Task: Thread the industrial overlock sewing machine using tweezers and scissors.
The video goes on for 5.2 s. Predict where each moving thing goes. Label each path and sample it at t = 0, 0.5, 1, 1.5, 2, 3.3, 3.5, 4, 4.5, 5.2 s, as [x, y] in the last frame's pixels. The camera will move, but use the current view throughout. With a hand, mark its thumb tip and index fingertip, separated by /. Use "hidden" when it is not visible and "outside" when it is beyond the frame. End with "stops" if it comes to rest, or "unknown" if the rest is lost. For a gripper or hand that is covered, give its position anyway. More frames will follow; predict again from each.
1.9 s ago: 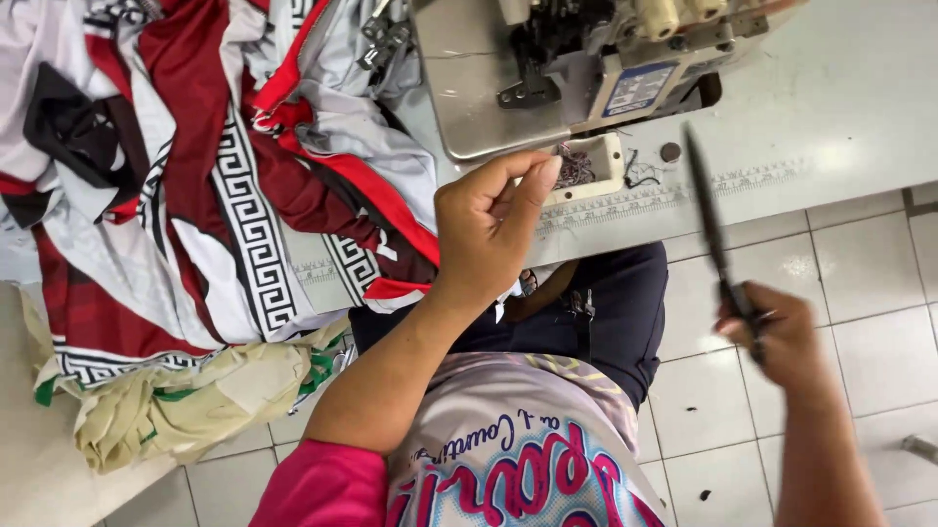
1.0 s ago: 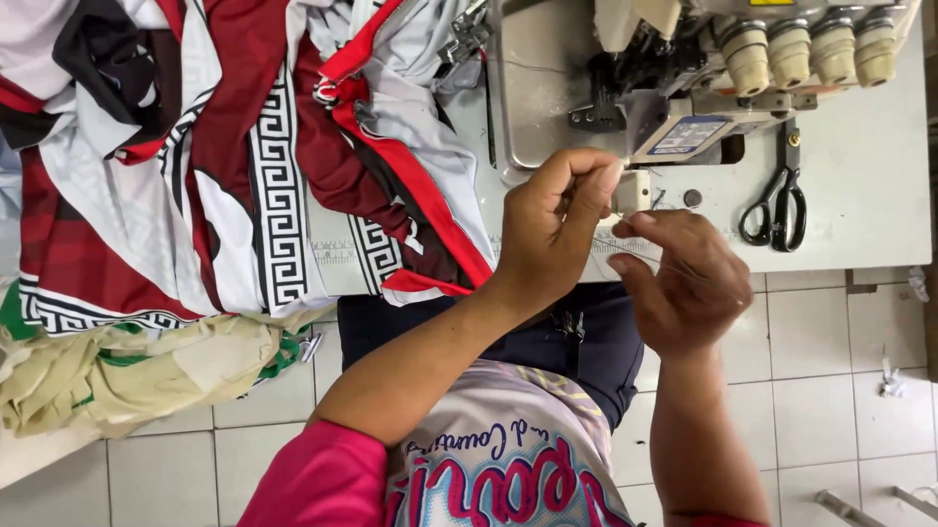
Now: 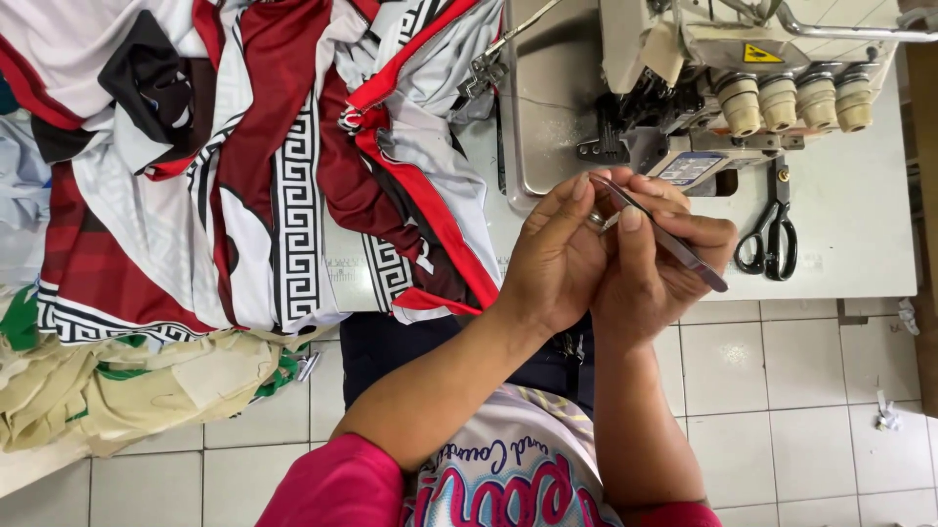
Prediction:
metal tweezers: [663, 236] [664, 235] [748, 216] [733, 137] [736, 127] [737, 128] [743, 123] [743, 121] [738, 121] [735, 122]
left hand: [588, 188]/[604, 179] [586, 188]/[603, 182] [599, 220]/[608, 191] [614, 115]/[625, 131] [628, 124]/[629, 133] [632, 110]/[638, 134] [633, 112]/[634, 136] [632, 120]/[632, 136] [635, 121]/[639, 141] [659, 103]/[666, 107]
right hand: [653, 213]/[694, 231] [650, 206]/[688, 229] [683, 173]/[730, 195] [688, 124]/[696, 127] [694, 119]/[696, 120] [693, 116]/[701, 121] [697, 118]/[709, 115] [701, 115]/[710, 117] [696, 116]/[708, 116] [695, 115]/[700, 117]

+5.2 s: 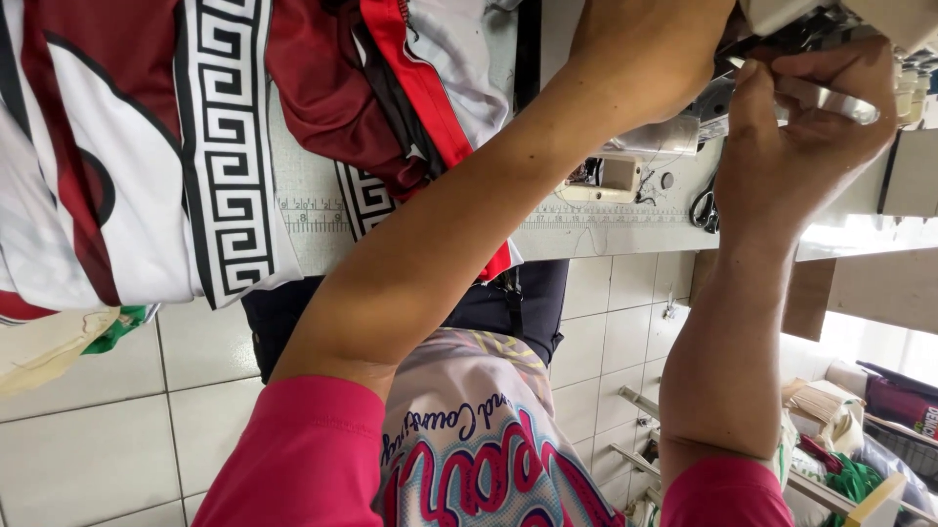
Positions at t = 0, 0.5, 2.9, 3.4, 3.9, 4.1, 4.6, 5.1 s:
black-handled scissors: [706, 208] [706, 208] [706, 208] [706, 208] [706, 208] [750, 153] [713, 223] [665, 250]
metal tweezers: [812, 95] [808, 95] [729, 206] [729, 203] [795, 208] hidden hidden hidden
thin dark thread: hidden hidden hidden hidden hidden [708, 63] [715, 134] [731, 149]
left hand: [683, 40]/[695, 48] [669, 38]/[691, 53] [492, 10]/[490, 15] unknown
right hand: [760, 74]/[777, 80] [758, 73]/[774, 80] [700, 174]/[731, 186] [698, 173]/[732, 184] [804, 198]/[804, 187] [693, 182]/[711, 184] [651, 268]/[672, 289] [598, 316]/[631, 299]

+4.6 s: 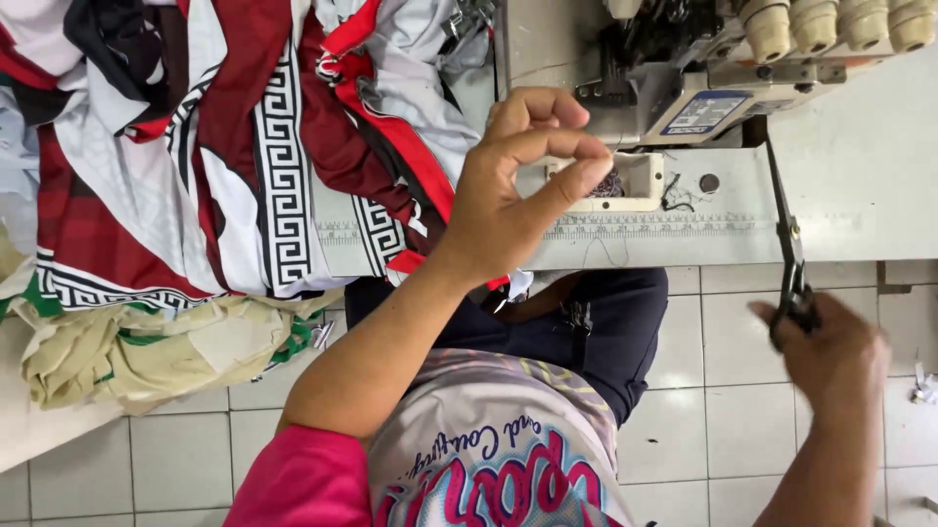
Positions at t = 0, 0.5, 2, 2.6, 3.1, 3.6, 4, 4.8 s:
black-handled scissors: [790, 249] [679, 273] [810, 164] stops
metal tweezers: hidden hidden [714, 256] [682, 247] [731, 254] [704, 224] [697, 220] [684, 203]
thin dark thread: [611, 158] [643, 168] [635, 155] [620, 150] [626, 153] [616, 161] [610, 159] [594, 140]
left hand: [600, 168]/[610, 161] [626, 182]/[635, 176] [619, 168]/[629, 153] [608, 162]/[613, 145] [608, 161]/[622, 155] [609, 177]/[617, 171] [607, 176]/[612, 164] [586, 133]/[602, 152]
right hand: [753, 309]/[790, 335] [631, 346]/[686, 334] [725, 266]/[689, 220] [619, 232]/[642, 203] [684, 228]/[719, 234] [683, 204]/[722, 216] [673, 198]/[712, 214] [647, 184]/[700, 197]

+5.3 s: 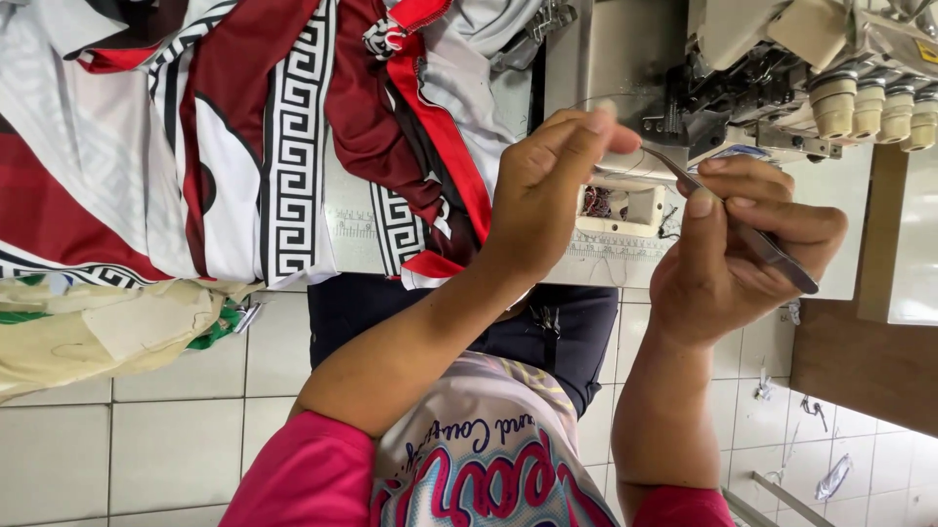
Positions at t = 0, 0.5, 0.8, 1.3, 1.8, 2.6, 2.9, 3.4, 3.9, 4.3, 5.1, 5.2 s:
metal tweezers: [736, 224] [761, 167] [744, 157] stops
left hand: [609, 123]/[640, 142] [649, 95]/[675, 83] [643, 100]/[649, 125] [649, 95]/[646, 121] [654, 98]/[652, 121] [658, 86]/[693, 100] [659, 87]/[692, 99] stops
right hand: [704, 190]/[744, 215] [734, 132]/[752, 148] [722, 131]/[730, 140] [723, 128]/[730, 135] [725, 133]/[735, 141] [731, 130]/[736, 141] stops

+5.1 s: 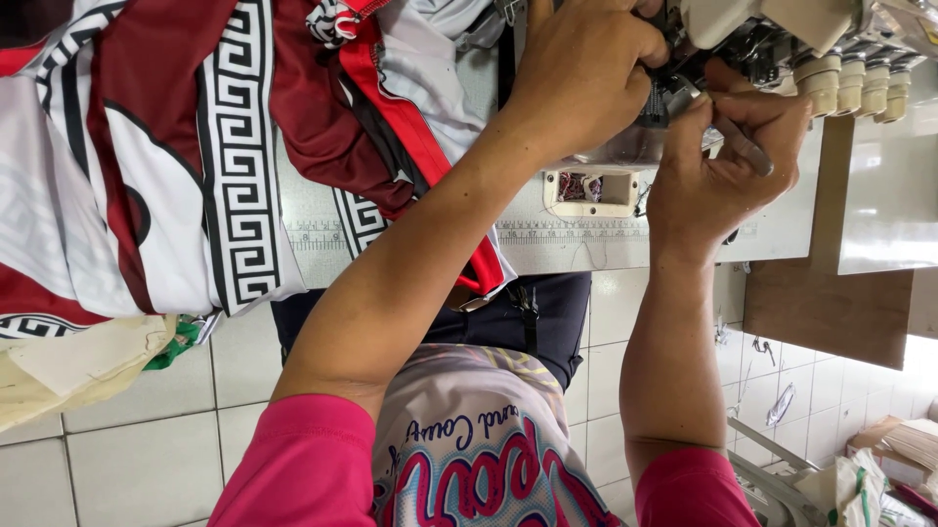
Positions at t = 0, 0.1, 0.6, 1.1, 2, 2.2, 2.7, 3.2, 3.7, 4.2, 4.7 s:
black-handled scissors: [736, 233] [736, 233] [736, 233] [736, 233] [736, 233] [736, 233] [736, 233] [801, 217] [730, 278] [717, 269] [775, 218]
metal tweezers: [731, 133] [731, 132] [733, 160] [746, 198] [741, 214] [766, 212] [760, 206] hidden hidden hidden hidden
thin dark thread: hidden hidden hidden hidden hidden hidden hidden [681, 147] [703, 171] [697, 170] [686, 160]
left hand: [629, 67]/[663, 77] [629, 68]/[662, 76] [636, 60]/[652, 79] [634, 17]/[630, 45] unknown
right hand: [710, 107]/[719, 115] [708, 109]/[721, 114] [717, 126]/[734, 149] [733, 161]/[753, 187] [727, 188]/[749, 210] [747, 182]/[782, 203] [741, 199]/[747, 208] [704, 261]/[716, 254] [613, 355]/[629, 327] [604, 339]/[628, 318] [696, 251]/[708, 291]

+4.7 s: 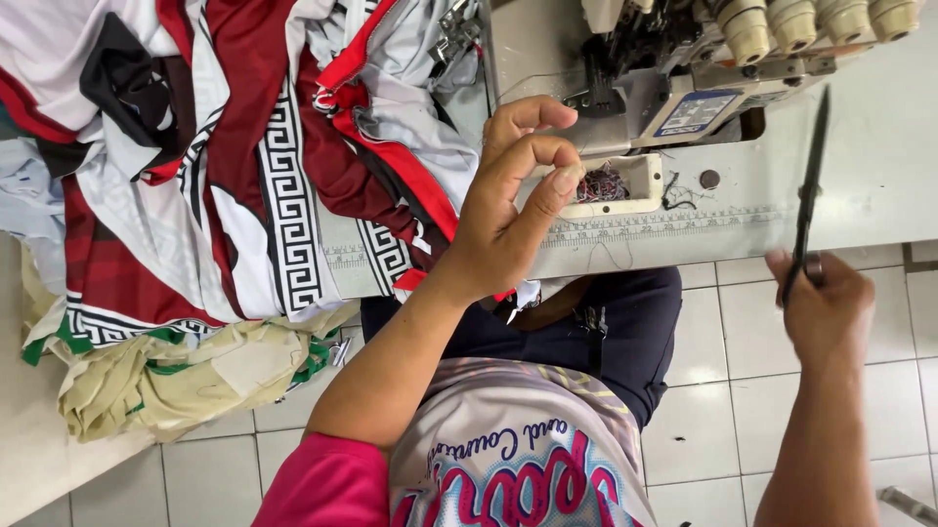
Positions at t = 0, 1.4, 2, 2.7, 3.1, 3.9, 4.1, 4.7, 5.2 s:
black-handled scissors: [808, 205] [782, 146] [782, 146] [782, 146] [782, 146] hidden hidden hidden hidden
metal tweezers: hidden [684, 220] [648, 209] [646, 209] [649, 208] hidden hidden hidden hidden
thin dark thread: [582, 167] [573, 153] [558, 141] [556, 144] [557, 143] hidden hidden hidden hidden
left hand: [567, 174]/[581, 183] [561, 158]/[574, 162] [547, 158]/[560, 156] [545, 162]/[556, 156] [545, 160]/[557, 154] [545, 130]/[551, 110] [646, 94]/[625, 80] [622, 71]/[649, 90] [626, 67]/[656, 83]
right hand: [770, 255]/[790, 302] [657, 199]/[701, 210] [622, 182]/[656, 197] [620, 186]/[659, 201] [624, 180]/[656, 196] [664, 83]/[674, 97] [663, 82]/[677, 101] [672, 78]/[676, 94] [667, 73]/[671, 88]

